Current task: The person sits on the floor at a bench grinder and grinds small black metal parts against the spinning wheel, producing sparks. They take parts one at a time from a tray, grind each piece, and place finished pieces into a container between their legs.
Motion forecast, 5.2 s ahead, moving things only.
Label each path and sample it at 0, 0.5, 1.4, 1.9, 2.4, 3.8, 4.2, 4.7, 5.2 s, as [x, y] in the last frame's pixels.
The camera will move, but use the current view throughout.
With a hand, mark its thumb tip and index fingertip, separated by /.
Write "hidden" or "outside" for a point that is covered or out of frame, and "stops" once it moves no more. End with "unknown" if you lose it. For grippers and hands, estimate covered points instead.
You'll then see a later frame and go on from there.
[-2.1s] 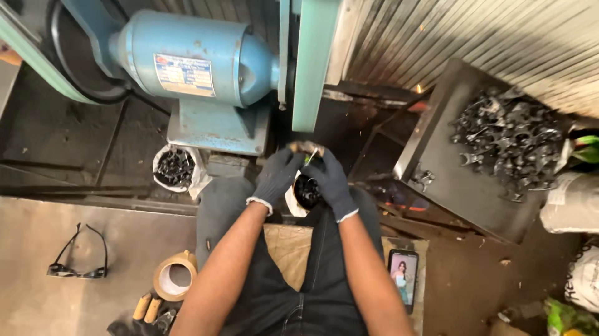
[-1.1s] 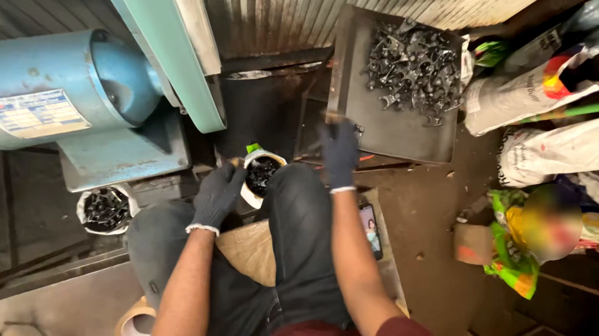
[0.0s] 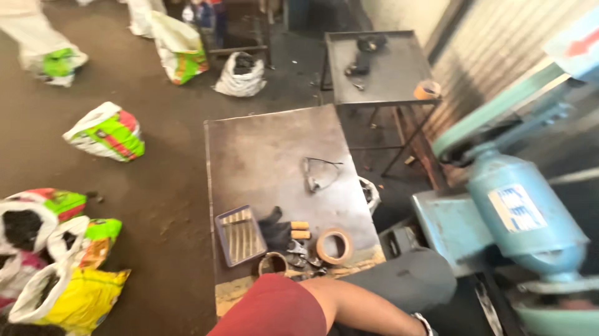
small black forked metal part: hidden hidden outside [498, 332] outside [507, 335] outside outside outside
left hand: outside outside outside [480, 318]/[466, 315] outside [491, 328]/[477, 328] outside outside [490, 328]/[475, 319]

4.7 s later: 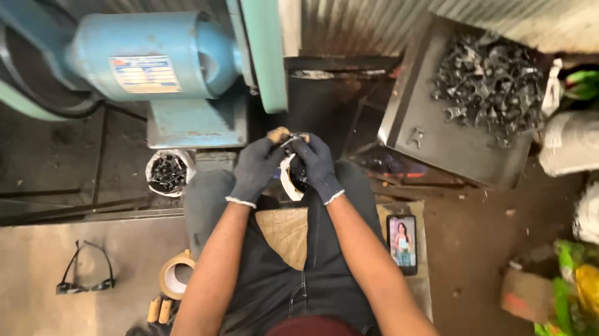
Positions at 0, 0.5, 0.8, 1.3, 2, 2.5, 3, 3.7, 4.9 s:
small black forked metal part: [291, 139] [279, 126] [279, 124] [293, 122] [295, 156] [291, 138] [282, 126] [283, 126] [298, 139]
left hand: [285, 146]/[283, 135] [274, 133]/[270, 138] [276, 128]/[274, 133] [292, 125]/[291, 135] [285, 160]/[285, 160] [283, 146]/[288, 154] [284, 131]/[283, 138] [277, 124]/[277, 126] [286, 138]/[284, 149]
right hand: [296, 143]/[292, 141] [286, 135]/[284, 137] [289, 129]/[288, 131] [303, 120]/[301, 124] [292, 178]/[298, 155] [288, 162]/[279, 141] [283, 133]/[275, 126] [283, 142]/[279, 125] [298, 139]/[300, 126]

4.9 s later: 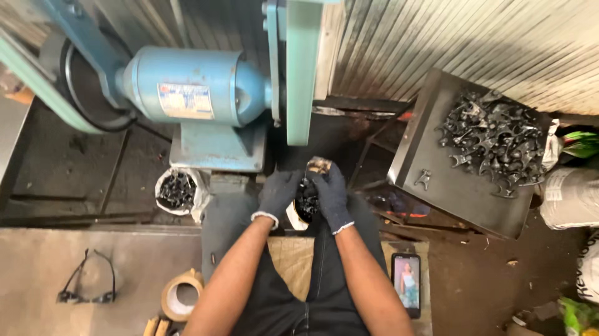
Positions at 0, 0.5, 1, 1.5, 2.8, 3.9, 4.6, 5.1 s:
small black forked metal part: [312, 171] [308, 159] hidden hidden hidden hidden hidden hidden
small black forked metal part: [424, 178] [424, 178] [429, 175] [314, 192] [326, 166] [304, 169] [305, 157] [304, 165]
left hand: [301, 169]/[297, 178] [309, 167]/[313, 160] [330, 202]/[321, 201] [309, 198]/[308, 183] [313, 168]/[309, 171] [301, 168]/[298, 165] [304, 156]/[300, 166] [300, 170]/[295, 172]
right hand: [312, 171]/[315, 159] [318, 147]/[318, 140] [420, 176]/[435, 170] [305, 202]/[317, 185] [326, 173]/[325, 167] [309, 176]/[308, 176] [312, 164]/[309, 166] [307, 173]/[306, 166]

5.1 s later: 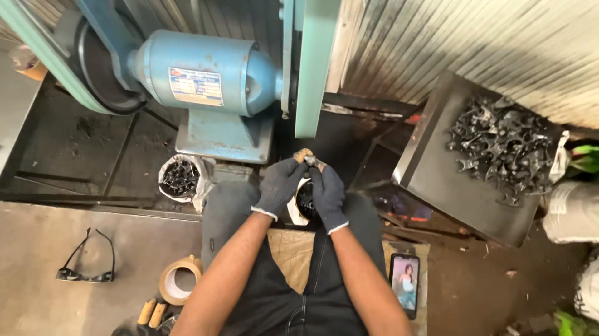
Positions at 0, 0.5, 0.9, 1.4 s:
left hand: [306, 166]/[302, 167] [303, 173]/[303, 165] [296, 162]/[290, 165] [299, 163]/[293, 167]

